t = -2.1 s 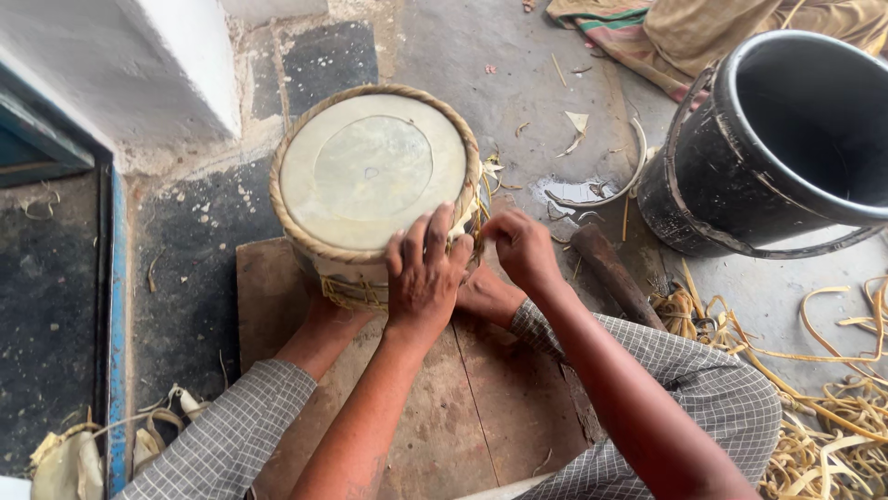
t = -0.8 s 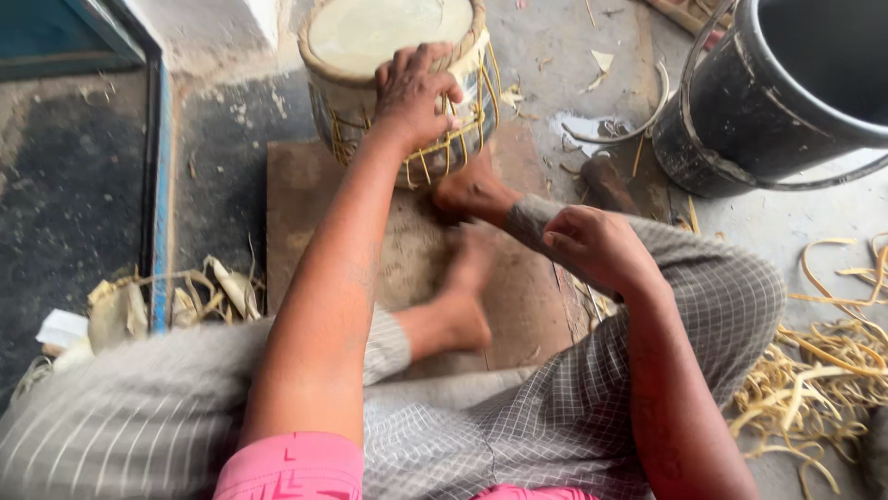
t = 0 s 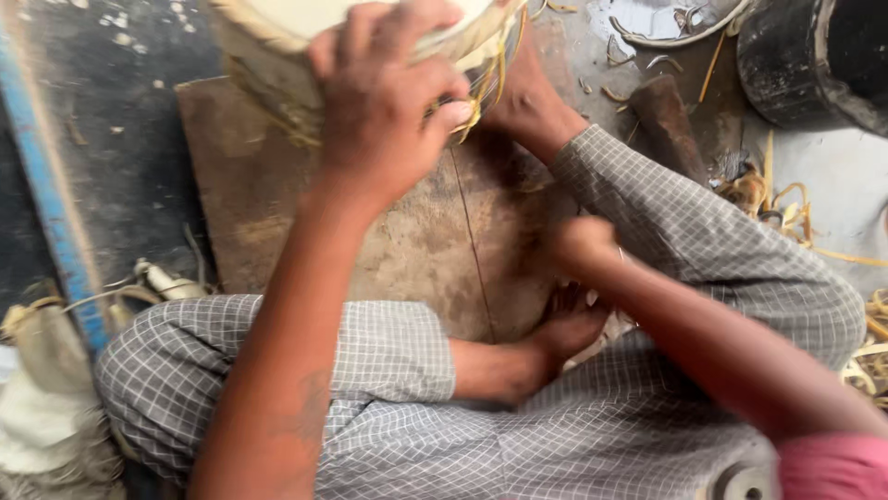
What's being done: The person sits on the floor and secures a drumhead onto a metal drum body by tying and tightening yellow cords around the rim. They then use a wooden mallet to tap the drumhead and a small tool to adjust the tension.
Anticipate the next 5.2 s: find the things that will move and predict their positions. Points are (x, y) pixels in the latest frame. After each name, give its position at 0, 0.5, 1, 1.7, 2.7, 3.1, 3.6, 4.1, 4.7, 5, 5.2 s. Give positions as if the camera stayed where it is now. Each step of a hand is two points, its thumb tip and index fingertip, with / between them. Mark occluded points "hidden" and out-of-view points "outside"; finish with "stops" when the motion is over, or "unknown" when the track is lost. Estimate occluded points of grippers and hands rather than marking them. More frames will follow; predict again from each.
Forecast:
drum with pale skin head and yellow cords: (333, 28) (326, 8) (357, 110) (407, 107) (420, 147) (418, 157) (413, 166) (410, 171) (414, 159) (425, 172) (426, 167)
dark wooden mallet stick: (670, 128) (670, 128) (670, 128) (670, 128) (701, 90) (744, 52) (637, 184) (657, 217) (812, 131) (694, 200) (854, 69)
left hand: (461, 110)/(452, 102) (425, 139)/(414, 72) (389, 266)/(382, 232) (481, 240)/(474, 231) (290, 121)/(266, 68) (292, 100)/(285, 48) (303, 79)/(304, 36) (305, 81)/(309, 37) (293, 149)/(248, 106) (299, 170)/(272, 126) (300, 170)/(275, 125)
right hand: (517, 278)/(526, 273) (524, 262)/(508, 235) (483, 126)/(485, 82) (569, 95)/(609, 14) (686, 92)/(717, 22) (709, 62)/outside (618, 172)/(652, 51) (665, 205)/(644, 155) (763, 175)/(870, 80) (671, 216)/(735, 110) (718, 169)/(771, 110)

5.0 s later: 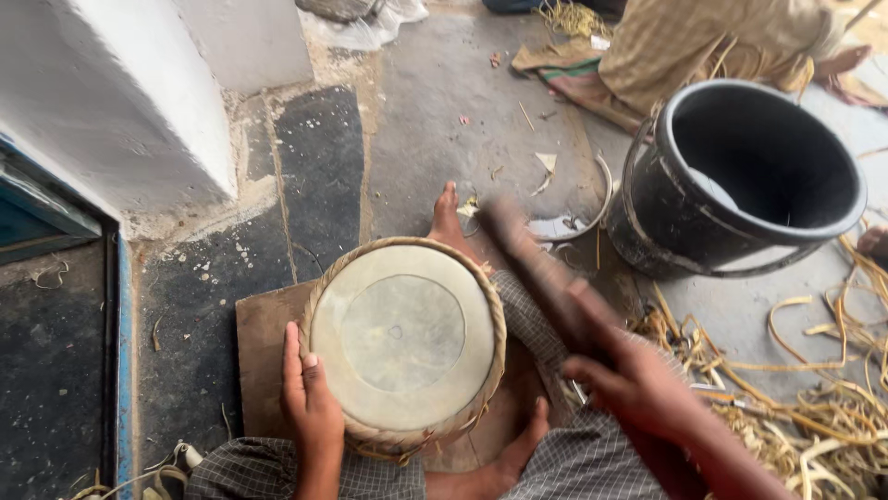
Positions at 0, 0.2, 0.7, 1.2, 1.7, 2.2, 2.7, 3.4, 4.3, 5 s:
drum with pale skin head and yellow cords: (402, 342) (403, 339) (404, 331) (392, 330) (386, 333) (381, 322) (379, 333) (379, 330) (386, 322) (402, 317)
dark wooden mallet stick: (590, 340) (655, 249) (593, 290) (609, 247) (602, 212) (570, 269) (566, 257) (546, 184) (451, 137) (390, 193)
left hand: (308, 355)/(289, 325) (309, 355)/(292, 324) (312, 346)/(292, 315) (315, 348)/(282, 322) (288, 333)/(258, 310) (287, 332)/(245, 314) (278, 325)/(242, 302) (296, 359)/(266, 338) (312, 327)/(278, 304) (316, 318)/(290, 293)
right hand: (579, 354)/(597, 279) (603, 316)/(623, 274) (568, 324)/(576, 321) (595, 295)/(641, 218) (589, 270)/(633, 179) (556, 301)/(575, 218) (555, 284)/(564, 200) (532, 252)/(555, 189) (460, 183)/(466, 114) (378, 240)/(353, 162)

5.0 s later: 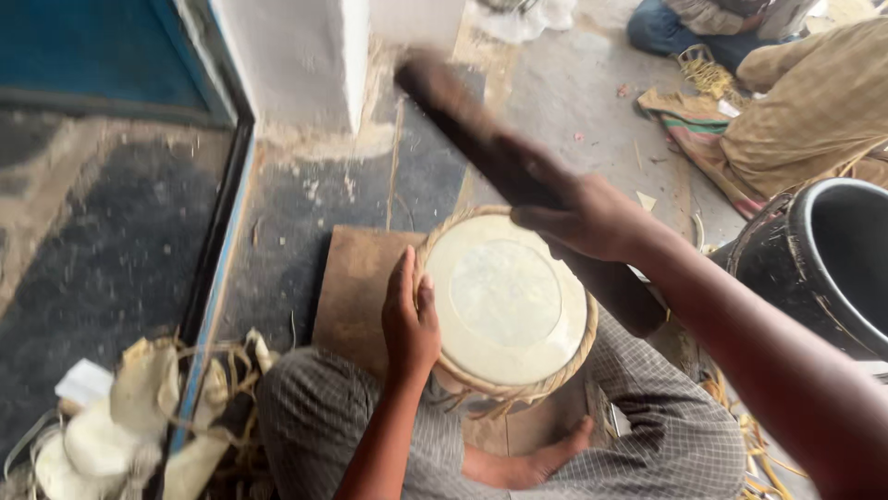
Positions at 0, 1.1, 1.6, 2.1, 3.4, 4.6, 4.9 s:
drum with pale skin head and yellow cords: (502, 306) (488, 298) (430, 291) (427, 295) (495, 322) stops
dark wooden mallet stick: (527, 192) (835, 411) outside outside stops
long metal scraping tool with wrapped handle: hidden hidden hidden hidden (634, 429) (609, 381) (595, 340)
left hand: (427, 280)/(409, 250) (399, 275)/(400, 271) (402, 317)/(396, 314) (414, 328)/(393, 318) (424, 284)/(406, 265) (443, 293)/(419, 262) (433, 301)/(404, 274)
right hand: (521, 228)/(517, 153) (770, 444)/(785, 363) outside (746, 454)/(753, 446) (624, 410)/(612, 404) (523, 364)/(512, 347) (514, 335)/(511, 323)

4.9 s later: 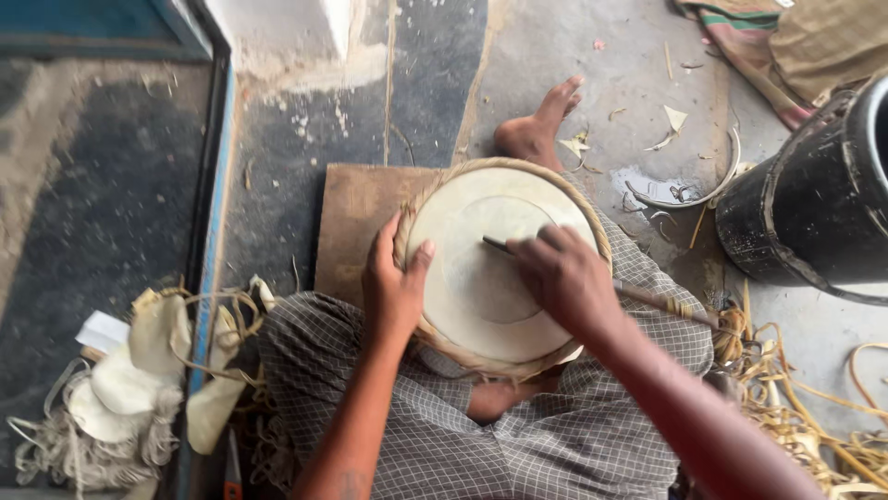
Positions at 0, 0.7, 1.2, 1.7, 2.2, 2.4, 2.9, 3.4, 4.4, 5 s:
drum with pale skin head and yellow cords: (499, 271) (507, 279) (500, 275) (502, 275) (508, 283) (513, 270) (501, 277) (503, 274) (501, 284) (506, 293)
long metal scraping tool with wrapped handle: (610, 285) (584, 401) (649, 343) (622, 290) (612, 294) (615, 373) (596, 374) (609, 378) (604, 386) (606, 314)
left hand: (432, 242)/(400, 212) (444, 221)/(419, 179) (452, 227)/(419, 175) (461, 230)/(435, 179) (448, 252)/(413, 206) (463, 205)/(438, 162) (445, 217)/(428, 189) (450, 199)/(434, 161) (442, 198)/(441, 170) (425, 242)/(417, 210)
right hand: (520, 278)/(517, 265) (558, 379)/(556, 366) (582, 331)/(572, 310) (538, 303)/(526, 287) (533, 296)/(518, 275) (531, 367)/(512, 337) (511, 370)/(498, 341) (524, 379)/(508, 353) (512, 381)/(499, 350) (520, 312)/(513, 292)

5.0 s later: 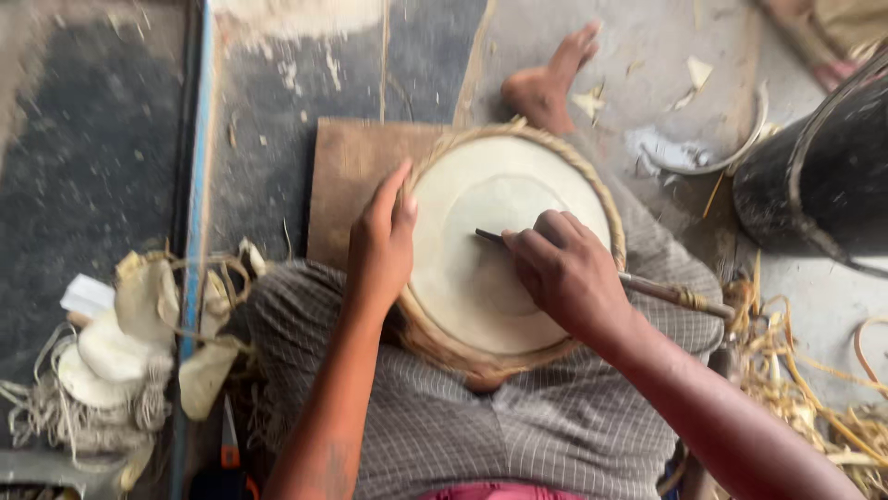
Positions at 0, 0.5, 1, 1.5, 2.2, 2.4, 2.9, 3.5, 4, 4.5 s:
drum with pale skin head and yellow cords: (502, 253) (503, 259) (506, 260) (507, 261) (510, 233) (504, 246) (504, 247) (503, 249) (514, 238) (495, 225)
long metal scraping tool with wrapped handle: (606, 274) (606, 302) (609, 284) (613, 292) (622, 359) (611, 339) (600, 305) (628, 315) (559, 293) (550, 219)
left hand: (416, 199)/(407, 164) (441, 174)/(447, 145) (416, 206)/(408, 174) (438, 173)/(444, 148) (415, 186)/(392, 146) (433, 174)/(429, 138) (430, 178)/(425, 149) (421, 178)/(415, 148) (408, 184)/(411, 149) (401, 176)/(387, 157)
right hand: (516, 272)/(508, 251) (516, 291)/(508, 273) (520, 271)/(513, 257) (522, 284)/(511, 264) (511, 349)/(509, 332) (506, 328)/(497, 306) (512, 300)/(501, 270) (530, 306)/(516, 291) (538, 302)/(526, 288) (537, 230)/(528, 210)

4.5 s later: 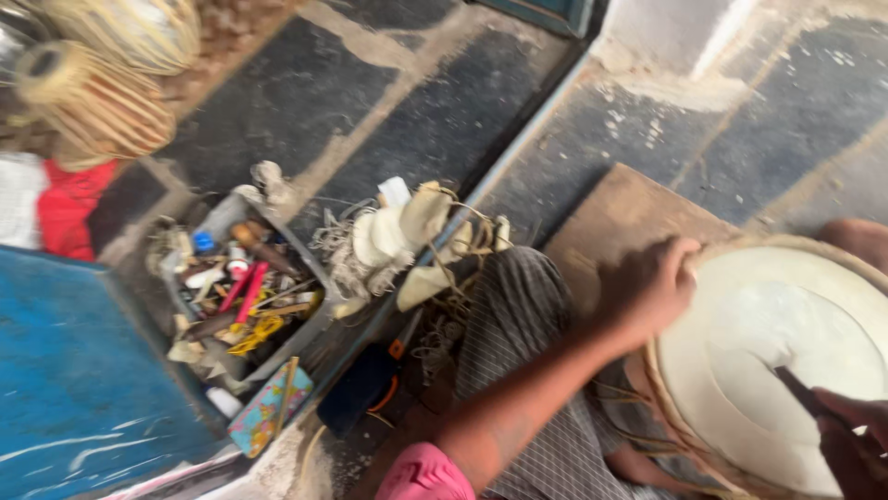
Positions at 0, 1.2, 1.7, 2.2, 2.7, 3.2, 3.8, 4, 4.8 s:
drum with pale skin head and yellow cords: (763, 368) (770, 386) (754, 405) (763, 404) (748, 406) (765, 388) (716, 377) (771, 386) (750, 406)
long metal scraping tool with wrapped handle: (819, 407) outside outside outside outside outside (859, 482) outside hidden
left hand: (693, 270)/(689, 249) (709, 266)/(714, 245) (713, 290)/(721, 265) (701, 286)/(703, 261) (716, 297)/(732, 272) (663, 313)/(664, 278) (690, 284)/(707, 261) (687, 294)/(690, 268) (715, 285)/(726, 266)
right hand: (792, 407)/(794, 382) (773, 451)/(770, 434) (776, 423)/(781, 415) (766, 436)/(773, 419) (772, 430)/(778, 406) (768, 421)/(778, 386) (751, 410)/(757, 378) (762, 485)/(767, 437) outside

